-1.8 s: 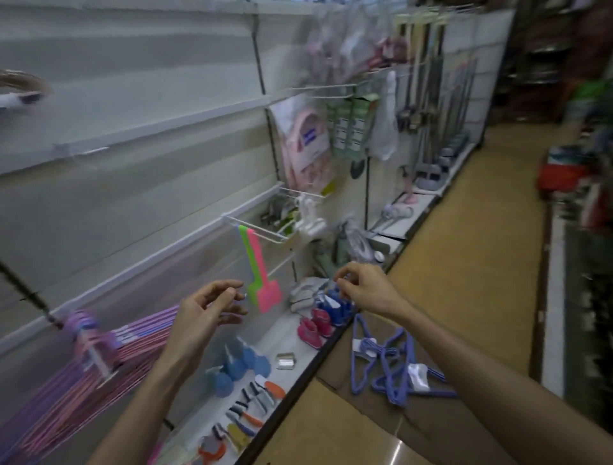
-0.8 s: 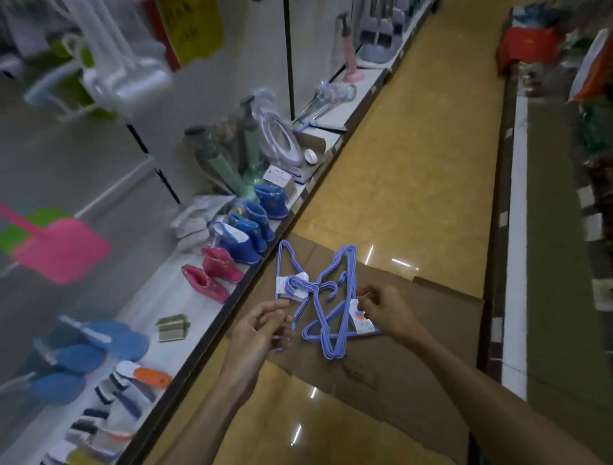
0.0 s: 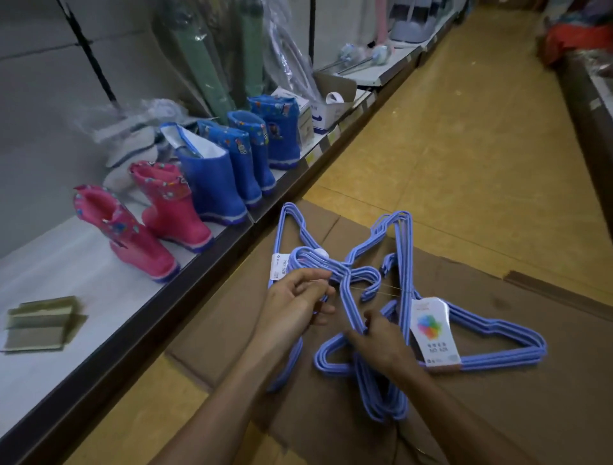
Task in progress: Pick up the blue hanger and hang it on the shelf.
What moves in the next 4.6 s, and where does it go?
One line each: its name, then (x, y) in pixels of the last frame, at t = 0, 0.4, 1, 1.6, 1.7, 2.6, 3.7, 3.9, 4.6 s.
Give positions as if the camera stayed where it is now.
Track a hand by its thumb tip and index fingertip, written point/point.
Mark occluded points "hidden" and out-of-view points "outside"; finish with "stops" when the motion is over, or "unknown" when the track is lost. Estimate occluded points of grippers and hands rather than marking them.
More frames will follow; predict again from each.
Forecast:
bundle of blue hangers: (380, 305) (379, 304) (407, 295) (399, 274) (397, 272) (347, 286) (417, 320) (409, 325) (405, 333)
left hand: (323, 283)/(332, 276) (314, 272)/(325, 265) (333, 235)/(344, 229) (432, 204)/(408, 215) (410, 190)/(399, 214) (388, 187)/(375, 225) (398, 326)/(391, 313) (387, 318)/(380, 315) (381, 323)/(371, 317)
right hand: (345, 326)/(358, 326) (344, 321)/(351, 314) (387, 285)/(393, 285) (392, 278)/(393, 270) (384, 281)/(385, 265) (438, 241)/(444, 188) (471, 297)/(475, 298) (457, 301)/(456, 296) (465, 324)/(463, 305)

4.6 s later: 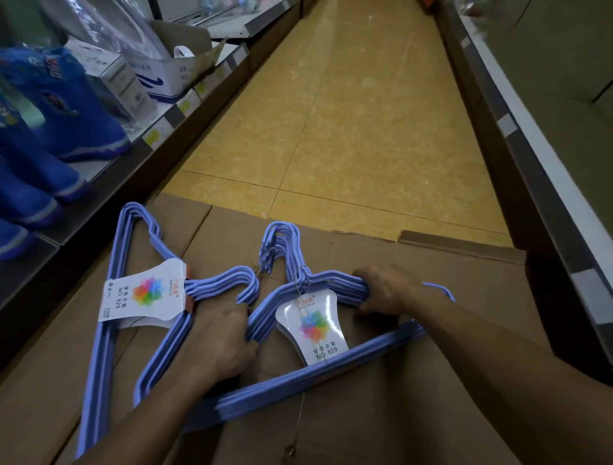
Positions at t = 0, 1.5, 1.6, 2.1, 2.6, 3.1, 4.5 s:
bundle of blue hangers: (311, 324) (350, 260) (347, 250) outside hidden hidden hidden
bundle of blue hangers: (315, 329) (378, 278) (393, 244) hidden hidden hidden hidden
left hand: (252, 342)/(242, 335) (274, 277)/(258, 255) (249, 245)/(221, 220) unknown
right hand: (355, 309)/(353, 286) (446, 243)/(452, 220) (480, 204)/(488, 177) unknown

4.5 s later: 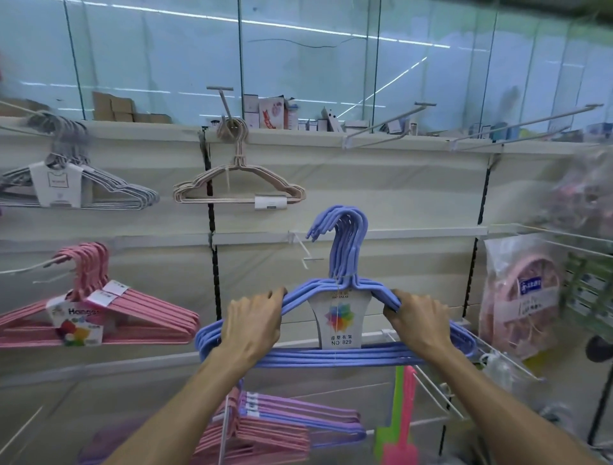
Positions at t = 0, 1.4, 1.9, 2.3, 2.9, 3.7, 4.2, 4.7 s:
bundle of blue hangers: (339, 316) (311, 321) (302, 327) (303, 324) (305, 316) stops
bundle of blue hangers: (339, 317) (304, 298) (298, 304) (299, 304) (287, 299) stops
left hand: (268, 323)/(277, 305) (252, 323)/(260, 302) (247, 323)/(256, 299) (267, 315)/(263, 284) (298, 307)/(301, 301) (474, 395)/(482, 393) outside outside
right hand: (390, 303)/(394, 299) (340, 290)/(339, 285) (328, 299)/(332, 290) (326, 307)/(333, 289) (358, 319)/(359, 308) outside outside outside

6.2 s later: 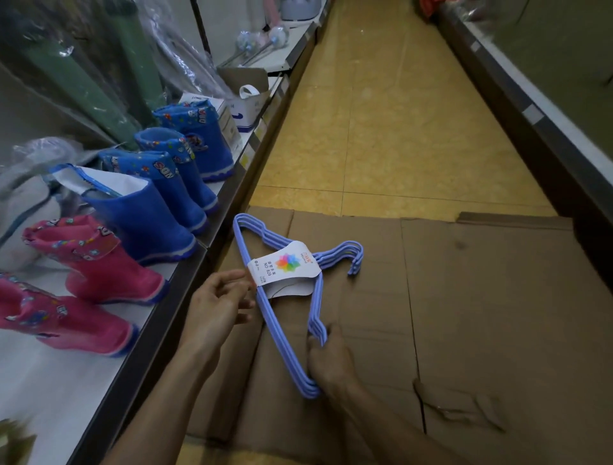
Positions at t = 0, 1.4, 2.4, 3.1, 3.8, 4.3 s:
bundle of blue hangers with label: (285, 267) (285, 138) hidden hidden hidden hidden
left hand: (245, 281)/(247, 271) outside unknown
right hand: (314, 337)/(316, 334) (420, 235)/(418, 222) unknown

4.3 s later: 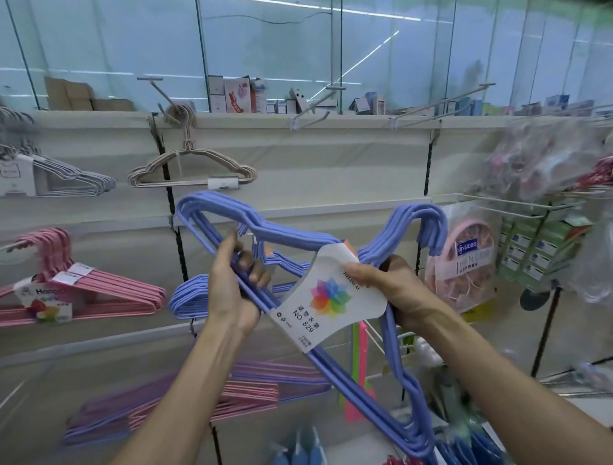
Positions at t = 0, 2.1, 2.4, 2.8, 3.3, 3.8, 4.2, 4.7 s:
bundle of blue hangers with label: (328, 298) (315, 281) (296, 285) (285, 307) (278, 295) (263, 293) (260, 296) (254, 296)
right hand: (346, 275)/(342, 270) (308, 209)/(310, 218) (288, 223)/(297, 234) (256, 247)/(288, 263) (249, 258)/(278, 261) (237, 260)/(251, 264) (235, 263)/(257, 269) (237, 268)/(256, 268)

